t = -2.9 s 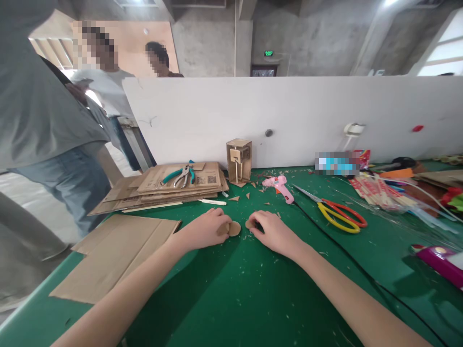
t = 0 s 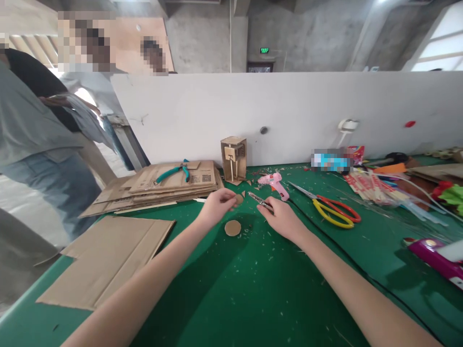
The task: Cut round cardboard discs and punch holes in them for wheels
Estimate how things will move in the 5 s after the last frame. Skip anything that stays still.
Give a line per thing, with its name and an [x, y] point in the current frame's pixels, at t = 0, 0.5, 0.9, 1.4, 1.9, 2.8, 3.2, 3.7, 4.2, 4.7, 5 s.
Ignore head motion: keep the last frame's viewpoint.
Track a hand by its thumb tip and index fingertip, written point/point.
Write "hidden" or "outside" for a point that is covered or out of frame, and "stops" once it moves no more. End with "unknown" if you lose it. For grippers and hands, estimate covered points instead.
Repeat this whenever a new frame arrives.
metal hole punch pliers: [260, 201] [255, 204] [255, 204] [255, 205] [252, 209] [253, 212] [252, 213] stops
small cardboard disc: [239, 200] [238, 198] [238, 198] [237, 197] [237, 200] [237, 205] [237, 207] [237, 210] stops
left hand: [237, 200]/[238, 200] [236, 199]/[233, 199] [235, 200]/[232, 199] [233, 200]/[232, 199] [233, 201]/[238, 197] [239, 211]/[245, 199] [239, 215]/[245, 202] [239, 217]/[245, 206] stops
right hand: [259, 206]/[265, 211] [256, 211]/[261, 210] [256, 210]/[262, 208] [258, 209]/[262, 207] [253, 215]/[258, 216] [250, 216]/[250, 225] [249, 217]/[250, 227] [248, 218]/[251, 229] [248, 221]/[256, 229] [248, 220]/[257, 222] [251, 220]/[261, 222]

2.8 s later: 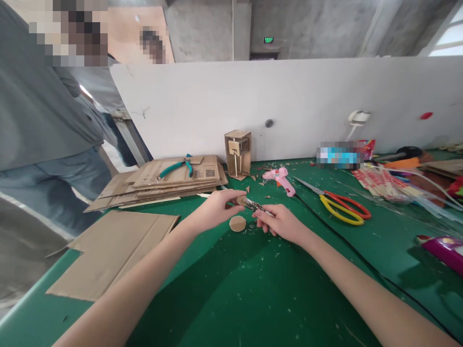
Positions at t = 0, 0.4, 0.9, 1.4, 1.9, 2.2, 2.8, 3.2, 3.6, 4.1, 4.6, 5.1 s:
left hand: [243, 207]/[249, 194] [244, 210]/[249, 198] [244, 213]/[250, 201] [244, 215]/[250, 201] [242, 212]/[250, 202] [244, 213]/[251, 203] [245, 214]/[253, 200] [246, 215]/[250, 205] [244, 214]/[252, 202] [249, 212]/[253, 201] [271, 217]/[262, 213] [268, 208]/[263, 215]
right hand: [254, 211]/[254, 221] [254, 212]/[255, 223] [253, 213]/[255, 224] [253, 216]/[261, 225] [253, 215]/[261, 218] [255, 215]/[266, 217] [253, 215]/[271, 224] [251, 216]/[271, 226] [250, 217]/[267, 229] [251, 212]/[271, 225] [255, 212]/[268, 224] [250, 210]/[256, 220]

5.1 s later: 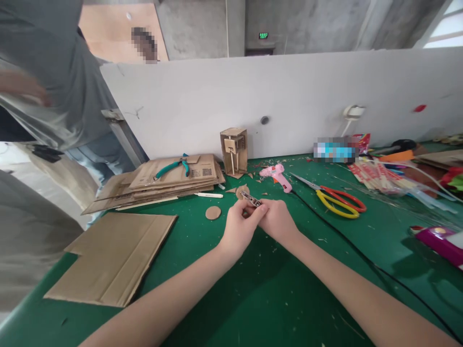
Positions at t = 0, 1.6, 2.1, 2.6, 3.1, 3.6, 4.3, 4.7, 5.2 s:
metal hole punch pliers: [253, 201] [255, 206] [256, 206] [261, 206] [259, 207] [262, 204] [260, 211] [265, 194] [256, 206]
small cardboard disc: [242, 192] [247, 191] [248, 191] [252, 190] [245, 192] [223, 175] [234, 180] [234, 178] [238, 187]
left hand: [264, 205]/[260, 211] [280, 214]/[266, 207] [280, 213]/[266, 208] [252, 192]/[252, 178] [247, 200]/[252, 187] [227, 185]/[229, 170] [233, 185]/[232, 186] [234, 189]/[235, 186] [240, 194]/[238, 183]
right hand: [247, 208]/[254, 217] [264, 188]/[255, 211] [264, 188]/[257, 209] [268, 187]/[257, 215] [264, 186]/[256, 218] [267, 185]/[259, 215] [260, 196]/[273, 212] [260, 191]/[263, 210] [248, 204]/[247, 223]

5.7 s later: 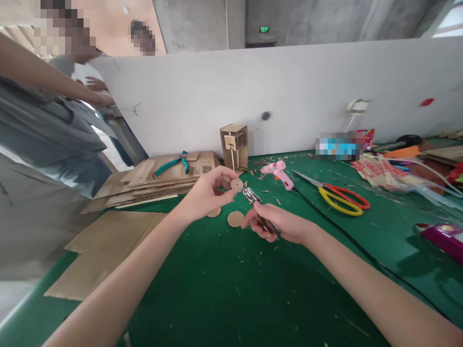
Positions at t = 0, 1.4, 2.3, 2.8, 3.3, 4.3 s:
metal hole punch pliers: [258, 205] [260, 208] [269, 208] [278, 209] [290, 206] [286, 209]
small cardboard disc: [237, 185] [239, 188] [250, 197] [258, 196] [271, 191] [270, 205]
left hand: [237, 193]/[238, 181] [241, 192]/[241, 184] [256, 201]/[252, 197] [265, 201]/[263, 198] [279, 199]/[277, 194] [278, 211]/[276, 202]
right hand: [251, 202]/[246, 230] [252, 204]/[248, 231] [266, 205]/[267, 218] [277, 206]/[276, 222] [288, 202]/[286, 218] [290, 213]/[289, 225]

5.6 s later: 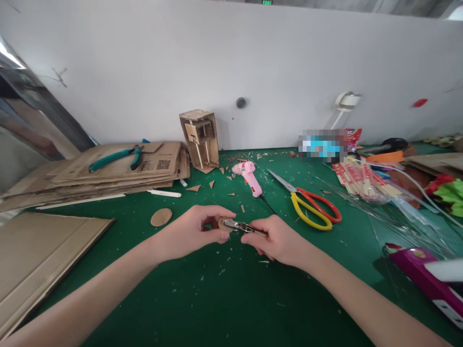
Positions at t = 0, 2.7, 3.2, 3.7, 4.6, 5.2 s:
metal hole punch pliers: [242, 227] [244, 228] [243, 224] [252, 214] stops
small cardboard disc: [225, 224] [230, 210] [230, 204] [236, 201] [237, 202] [230, 203]
right hand: [240, 239]/[256, 248] [236, 235]/[249, 247] [237, 229]/[246, 243] [241, 215]/[257, 233] [246, 219]/[263, 231] [248, 221]/[257, 233]

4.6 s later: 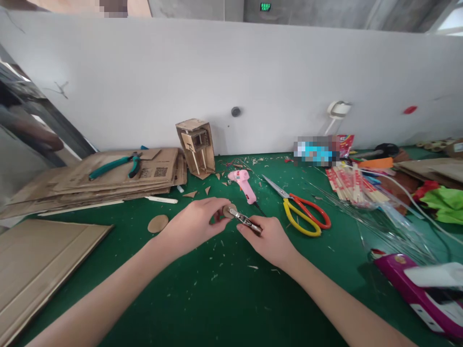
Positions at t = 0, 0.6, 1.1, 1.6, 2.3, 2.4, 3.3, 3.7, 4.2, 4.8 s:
small cardboard disc: [229, 210] [223, 211] [212, 226] stops
large cardboard disc: hidden hidden hidden [188, 230] [216, 207] [213, 207] [216, 208] stops
left hand: [226, 218]/[231, 212] [218, 219]/[222, 211] [204, 225]/[214, 210] [188, 236]/[189, 228] [216, 217]/[215, 194] [214, 218]/[214, 197] [215, 219]/[219, 196] [216, 221]/[220, 197] [219, 219]/[220, 198] [221, 211]/[218, 200]
right hand: [239, 226]/[254, 237] [240, 228]/[248, 239] [242, 223]/[251, 234] [242, 224]/[251, 235] [242, 225]/[252, 236] [242, 225]/[252, 236] [242, 228]/[249, 238] [241, 229]/[250, 239] [243, 225]/[241, 237] [244, 224]/[241, 236]

